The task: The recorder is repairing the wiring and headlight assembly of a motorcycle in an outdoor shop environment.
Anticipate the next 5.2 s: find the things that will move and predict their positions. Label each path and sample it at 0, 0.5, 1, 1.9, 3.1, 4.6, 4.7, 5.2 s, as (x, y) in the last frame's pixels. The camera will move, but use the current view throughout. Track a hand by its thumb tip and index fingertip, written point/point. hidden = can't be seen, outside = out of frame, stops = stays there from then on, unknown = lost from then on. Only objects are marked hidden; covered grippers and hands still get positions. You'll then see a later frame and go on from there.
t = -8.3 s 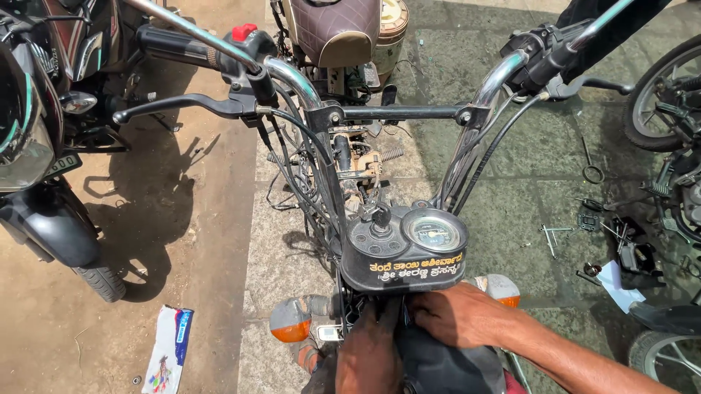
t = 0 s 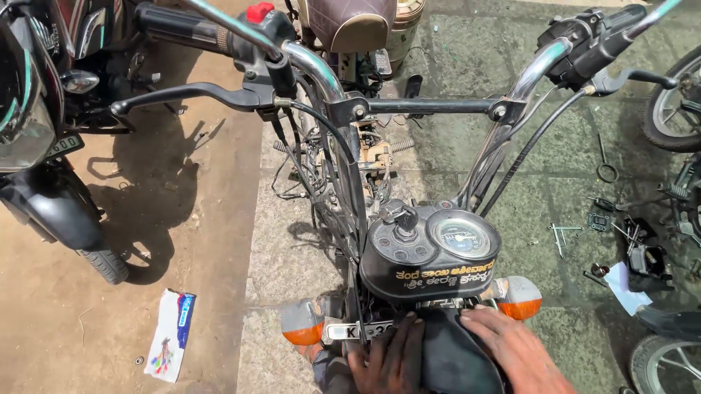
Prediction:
black headlight housing: (451, 352) (452, 338) (476, 322) (505, 314) (421, 319) (416, 314) (418, 306) (435, 285)
left hand: (431, 360)/(416, 319) (395, 339)/(389, 308) (380, 330)/(390, 314) (409, 319)/(413, 304) (394, 343)/(363, 311) (389, 314)/(346, 304) (391, 314)/(347, 309) (393, 312)/(368, 308)
right hand: (478, 372)/(469, 320) (472, 353)/(469, 297) (520, 331)/(488, 287) (568, 288)/(551, 264) (447, 342)/(413, 289) (469, 321)/(471, 291) (469, 317)/(477, 285) (456, 347)/(463, 324)

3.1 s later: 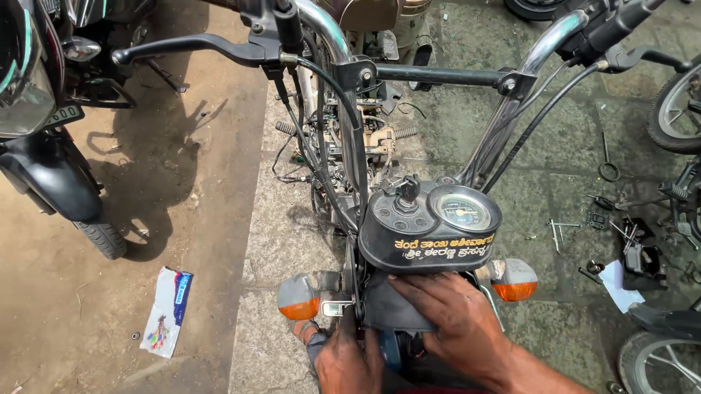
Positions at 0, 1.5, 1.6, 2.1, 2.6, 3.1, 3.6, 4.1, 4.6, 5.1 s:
black headlight housing: (403, 306) (400, 304) (402, 295) (420, 275) (420, 281) (429, 290) (425, 289) (434, 288) (436, 293) (442, 301)
wire bundle with colored connectors: (430, 341) (430, 341) (430, 341) (430, 341) (401, 302) (407, 330) (419, 328) (427, 326) (435, 327) (433, 340)
left hand: (375, 330)/(347, 298) (373, 302)/(331, 290) (374, 302)/(331, 295) (376, 299)/(350, 294) (378, 303)/(353, 296) (383, 311)/(357, 300) (379, 352)/(350, 313) (406, 336)/(386, 293) (404, 341)/(380, 285) (410, 349)/(384, 281)
right hand: (426, 330)/(394, 275) (453, 313)/(458, 284) (453, 309)/(464, 278) (437, 338)/(447, 316) (397, 315)/(408, 300) (407, 311)/(421, 290) (428, 356)/(434, 302) (432, 353)/(437, 306) (431, 351)/(439, 297) (436, 362)/(455, 309)

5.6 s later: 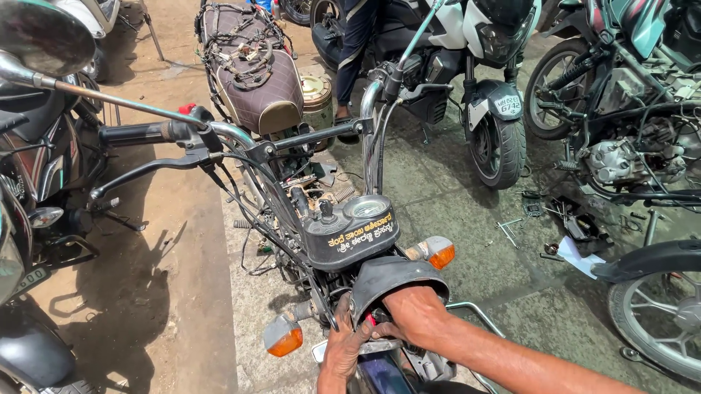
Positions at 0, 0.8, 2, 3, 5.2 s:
black headlight housing: (394, 282) (398, 282) (389, 286) (395, 299) (360, 314)
wire bundle with colored connectors: (377, 317) hidden (399, 322) (397, 336) (388, 315)
left hand: (370, 327)/(348, 298) (373, 318)/(357, 294) (361, 321)/(343, 303) (367, 317)/(351, 293) (305, 318)/(304, 312)
right hand: (377, 333)/(375, 295) (374, 318)/(369, 296) (409, 319)/(415, 303) (392, 294)/(385, 306) (412, 319)/(416, 296)

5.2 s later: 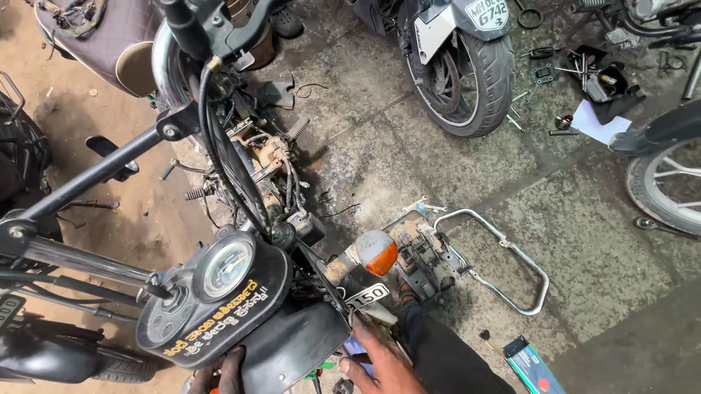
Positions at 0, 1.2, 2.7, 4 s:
black headlight housing: (294, 347) (286, 339) (300, 315) (282, 325)
left hand: (237, 356)/(235, 348) (260, 372)/(220, 348) (266, 374)/(239, 374) (245, 392)/(215, 385)
right hand: (347, 356)/(354, 317) (344, 330)/(343, 289) (355, 306)/(362, 279) (344, 309)/(345, 282)

